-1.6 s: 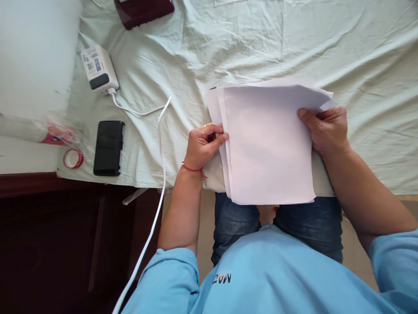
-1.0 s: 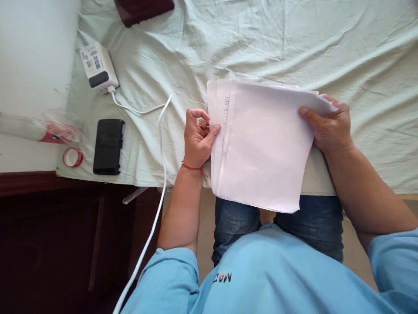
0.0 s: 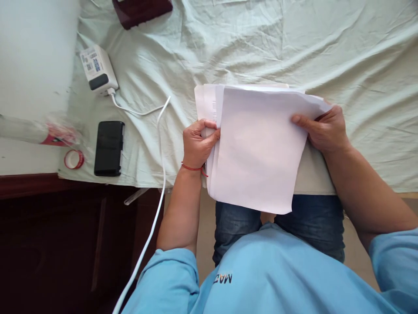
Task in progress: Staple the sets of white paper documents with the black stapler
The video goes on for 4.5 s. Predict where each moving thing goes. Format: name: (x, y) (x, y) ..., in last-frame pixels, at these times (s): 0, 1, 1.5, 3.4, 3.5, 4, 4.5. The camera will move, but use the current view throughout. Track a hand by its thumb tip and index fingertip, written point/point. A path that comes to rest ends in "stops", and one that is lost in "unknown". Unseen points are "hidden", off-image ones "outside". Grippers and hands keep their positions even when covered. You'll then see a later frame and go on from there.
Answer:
stack of white paper sheets: (255, 147) (255, 145) (256, 144) (214, 88) (222, 93) (263, 77) (292, 103)
left hand: (227, 128)/(218, 130) (223, 128)/(213, 132) (217, 127)/(209, 118) (167, 113)/(167, 100) (173, 113)/(170, 98) (199, 118)/(188, 97) (215, 124)/(207, 121)
right hand: (290, 119)/(298, 112) (294, 116)/(301, 111) (295, 111)/(300, 105) (322, 132)/(276, 120) (300, 146)/(274, 127) (310, 103)/(320, 104) (329, 118)/(351, 91)

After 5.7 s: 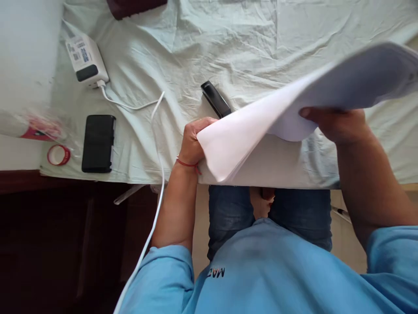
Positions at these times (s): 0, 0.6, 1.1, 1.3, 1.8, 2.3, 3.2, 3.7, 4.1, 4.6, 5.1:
stack of white paper sheets: (291, 109) (271, 123) (269, 146) (275, 152) (282, 152) (282, 152) (280, 146) (280, 146) (281, 146) (284, 144) (297, 114)
left hand: (225, 128)/(221, 124) (225, 127)/(222, 142) (235, 138)/(223, 148) (233, 136)/(231, 127) (225, 125)/(217, 118) (218, 123)/(213, 109) (217, 123)/(213, 108) (216, 116)/(217, 101) (213, 121)/(224, 108) (216, 122)/(220, 105) (216, 127)/(215, 121)
right hand: (300, 114)/(317, 100) (319, 117)/(335, 93) unknown

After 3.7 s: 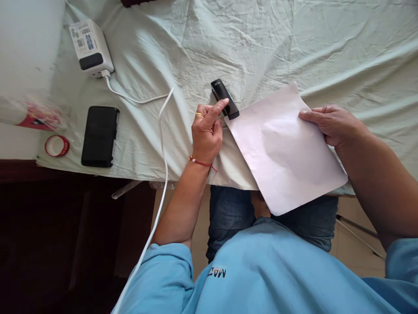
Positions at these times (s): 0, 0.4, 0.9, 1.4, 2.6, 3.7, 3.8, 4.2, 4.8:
stack of white paper sheets: (286, 150) (287, 150) (291, 149) (307, 120) (274, 128) (269, 128) stops
left hand: (224, 117)/(226, 102) (220, 121)/(232, 108) (223, 122)/(228, 106) (223, 127)/(223, 121) (231, 123)/(217, 117) (233, 122)/(218, 121) (230, 120)/(215, 116) (231, 120)/(220, 121) (229, 120)/(226, 128)
right hand: (298, 117)/(296, 121) (298, 116)/(297, 120) (307, 126)/(306, 125) (340, 105)/(335, 102) (306, 111)/(307, 104) (300, 110)/(302, 103) stops

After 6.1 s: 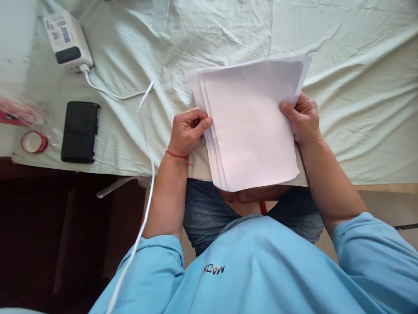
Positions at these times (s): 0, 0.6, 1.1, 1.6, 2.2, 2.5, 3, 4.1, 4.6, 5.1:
stack of white paper sheets: (250, 125) (251, 124) (250, 123) (249, 123) (250, 121) (250, 121) (248, 122) (244, 126) (244, 127) (233, 119)
left hand: (216, 118)/(209, 126) (216, 121)/(208, 126) (208, 115)/(199, 110) (204, 111)/(190, 99) (207, 111)/(202, 120) (210, 114)/(207, 118) (209, 114)/(207, 117) (209, 113)/(209, 122) (217, 118)/(212, 124) (208, 111)/(207, 108)
right hand: (283, 104)/(282, 99) (280, 104)/(284, 98) (279, 104)/(282, 98) (281, 104)/(283, 97) (280, 103)/(283, 98) (279, 103)/(283, 97) (285, 98)/(290, 103) (285, 97)/(289, 104) (286, 97)/(289, 105) (295, 136)/(296, 147)

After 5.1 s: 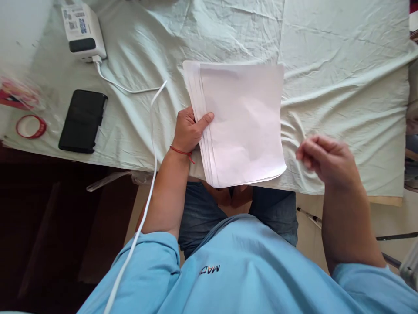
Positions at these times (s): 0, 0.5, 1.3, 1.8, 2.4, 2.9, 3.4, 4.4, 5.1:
stack of white paper sheets: (238, 124) (251, 126) (277, 116) (255, 142) (272, 111) (266, 156) (269, 161) (266, 152) (279, 154)
left hand: (217, 114)/(214, 112) (220, 118)/(216, 117) (205, 129)/(196, 119) (216, 135)/(207, 113) (224, 130)/(219, 132) (235, 145)/(225, 158) (228, 138)/(226, 134) (213, 116)/(222, 102) (214, 113)/(214, 113)
right hand: (296, 145)/(295, 155) (258, 194)/(244, 193) (290, 163)/(295, 154) (296, 155)/(297, 141) (306, 133)/(310, 127) (310, 146)/(314, 137) (276, 129)/(278, 133) (272, 118)/(276, 117) (300, 127)/(299, 128)

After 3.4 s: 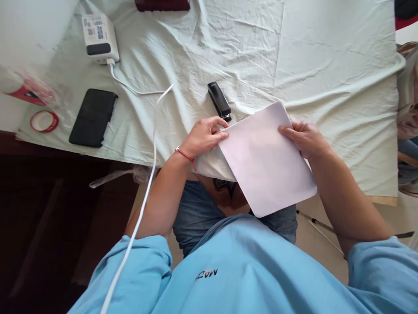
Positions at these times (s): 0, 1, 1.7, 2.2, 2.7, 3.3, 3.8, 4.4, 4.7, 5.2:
stack of white paper sheets: (268, 159) (265, 152) (278, 153) (256, 133) (253, 131) (252, 127) (247, 127) stops
left hand: (229, 136)/(228, 133) (216, 116)/(224, 103) (217, 112)/(217, 113) (230, 126)/(214, 135) (222, 116)/(215, 120) (217, 113)/(217, 120) (221, 119)/(208, 122) (215, 113)/(213, 115) (217, 114)/(214, 121) (222, 121)/(209, 125)
right hand: (275, 128)/(277, 133) (271, 119)/(275, 118) (297, 127)/(297, 128) (283, 110)/(279, 114) (279, 116)/(282, 115) (281, 116)/(283, 114) (278, 116)/(282, 113) (280, 113)/(283, 115) stops

